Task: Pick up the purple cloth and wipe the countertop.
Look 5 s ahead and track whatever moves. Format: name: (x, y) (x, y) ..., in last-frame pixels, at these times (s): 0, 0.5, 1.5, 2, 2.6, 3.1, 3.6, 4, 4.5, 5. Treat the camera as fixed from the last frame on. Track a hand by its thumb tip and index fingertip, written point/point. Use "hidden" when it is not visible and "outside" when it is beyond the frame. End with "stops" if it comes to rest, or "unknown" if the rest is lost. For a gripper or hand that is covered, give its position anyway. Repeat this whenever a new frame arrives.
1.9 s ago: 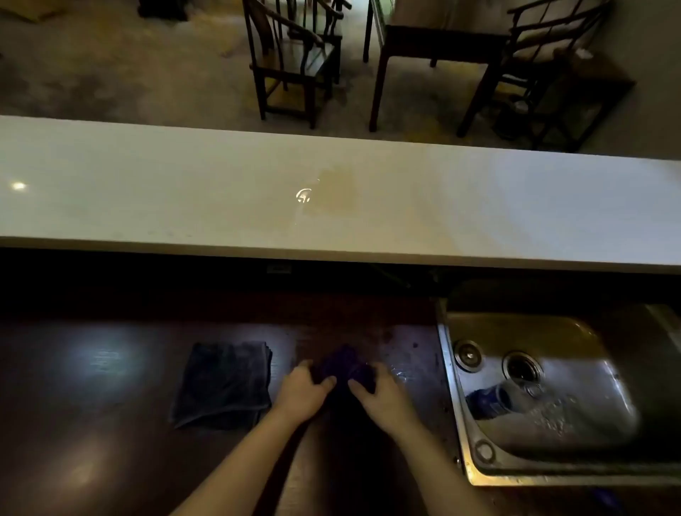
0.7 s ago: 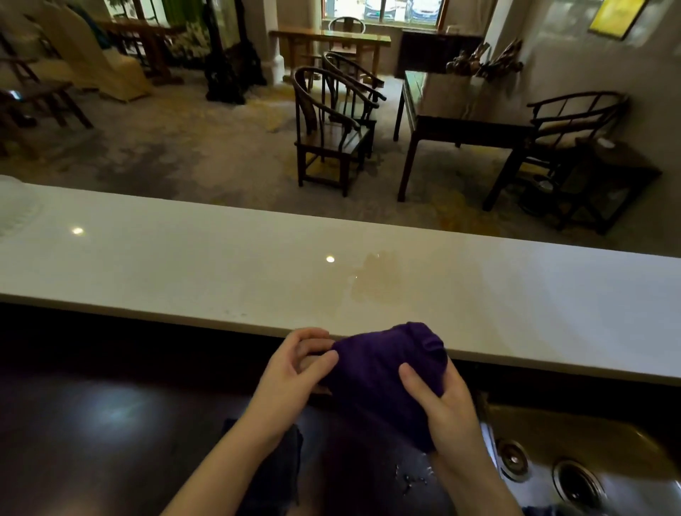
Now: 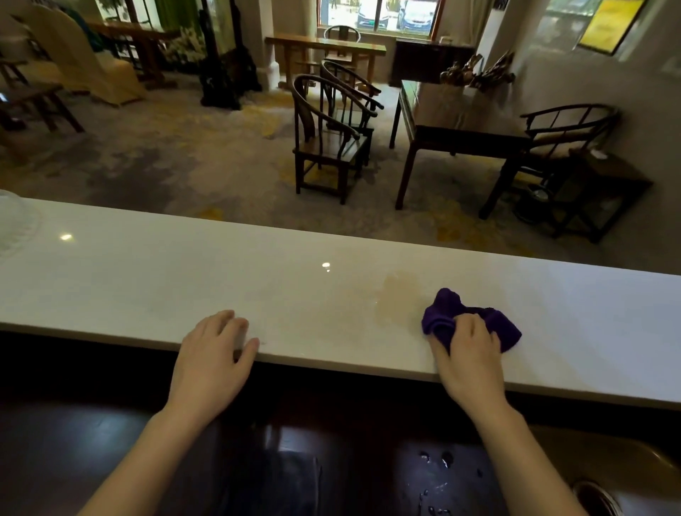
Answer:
purple cloth: (468, 322) (343, 316) (406, 310) (462, 291) (339, 256) (261, 290) (339, 322) (475, 307) (417, 260) (277, 278)
left hand: (251, 344)/(242, 330) (241, 341)/(244, 323) (242, 345)/(237, 327) (242, 345)/(237, 328) (245, 342)/(240, 323) (216, 342)/(207, 306) (214, 352)/(222, 318) (219, 357)/(229, 328) (221, 359)/(229, 331) (229, 356)/(227, 322)
right hand: (435, 337)/(454, 338) (307, 334)/(328, 322) (379, 328)/(380, 306) (430, 285)/(439, 271) (310, 261)/(315, 247) (239, 313)/(231, 297) (326, 348)/(314, 327) (452, 320)/(448, 302) (387, 260)/(390, 250) (250, 297)/(245, 280)

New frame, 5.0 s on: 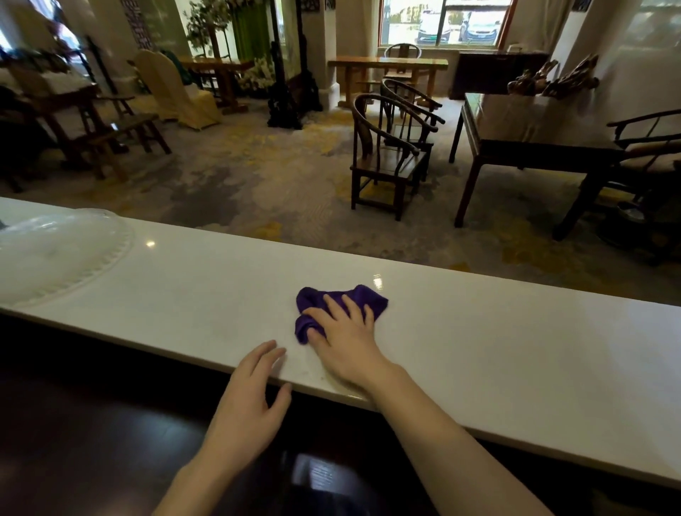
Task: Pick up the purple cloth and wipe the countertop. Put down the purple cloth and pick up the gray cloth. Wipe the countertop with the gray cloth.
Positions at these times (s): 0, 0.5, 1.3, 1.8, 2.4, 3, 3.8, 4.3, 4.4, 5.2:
purple cloth: (338, 309) (325, 366) (459, 488) outside outside outside stops
gray cloth: outside outside outside outside outside outside outside (615, 440) (664, 433) (427, 386)
left hand: (288, 389)/(288, 353) (296, 406)/(295, 356) (431, 456)/(433, 413) outside outside outside (345, 492)/(345, 462) (311, 390)/(307, 370) (312, 395)/(303, 373) (312, 402)/(304, 382)
right hand: (311, 326)/(306, 308) (312, 403)/(296, 373) (509, 450)/(475, 422) outside outside outside (390, 514)/(375, 476) (659, 425)/(641, 393) outside (387, 418)/(391, 372)

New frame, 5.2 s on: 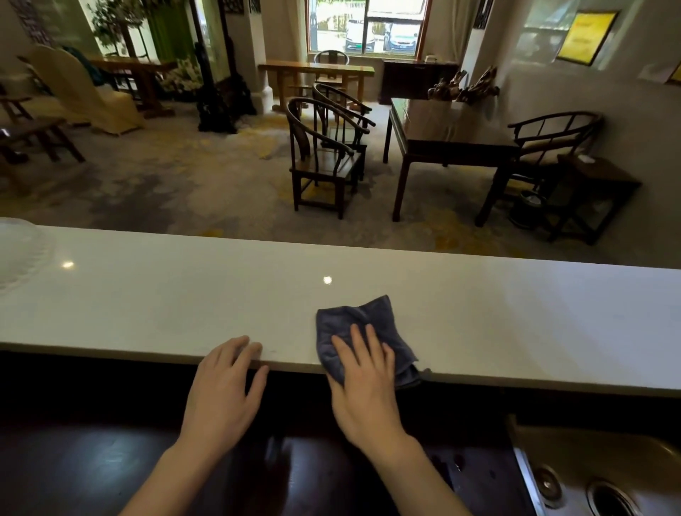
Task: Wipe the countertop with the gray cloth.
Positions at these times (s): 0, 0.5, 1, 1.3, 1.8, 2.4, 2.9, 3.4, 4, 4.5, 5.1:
gray cloth: (364, 340) (305, 339) (415, 335) (475, 326) (483, 289) (323, 266) (281, 297) (409, 286) (390, 309) (267, 328) (264, 388)
left hand: (264, 369)/(255, 356) (254, 381)/(253, 355) (255, 377)/(250, 360) (257, 376)/(251, 362) (260, 373)/(252, 362) (261, 375)/(254, 362) (256, 384)/(250, 360) (255, 384)/(253, 358) (256, 381)/(252, 354) (241, 381)/(225, 333) (253, 377)/(260, 359)
right hand: (333, 374)/(333, 335) (300, 378)/(285, 341) (402, 371)/(391, 334) (453, 342)/(453, 314) (452, 289)/(456, 276) (294, 279)/(295, 262) (262, 340)/(253, 308) (393, 305)/(387, 279) (361, 328)/(365, 295) (247, 365)/(244, 332) (291, 351)/(273, 345)

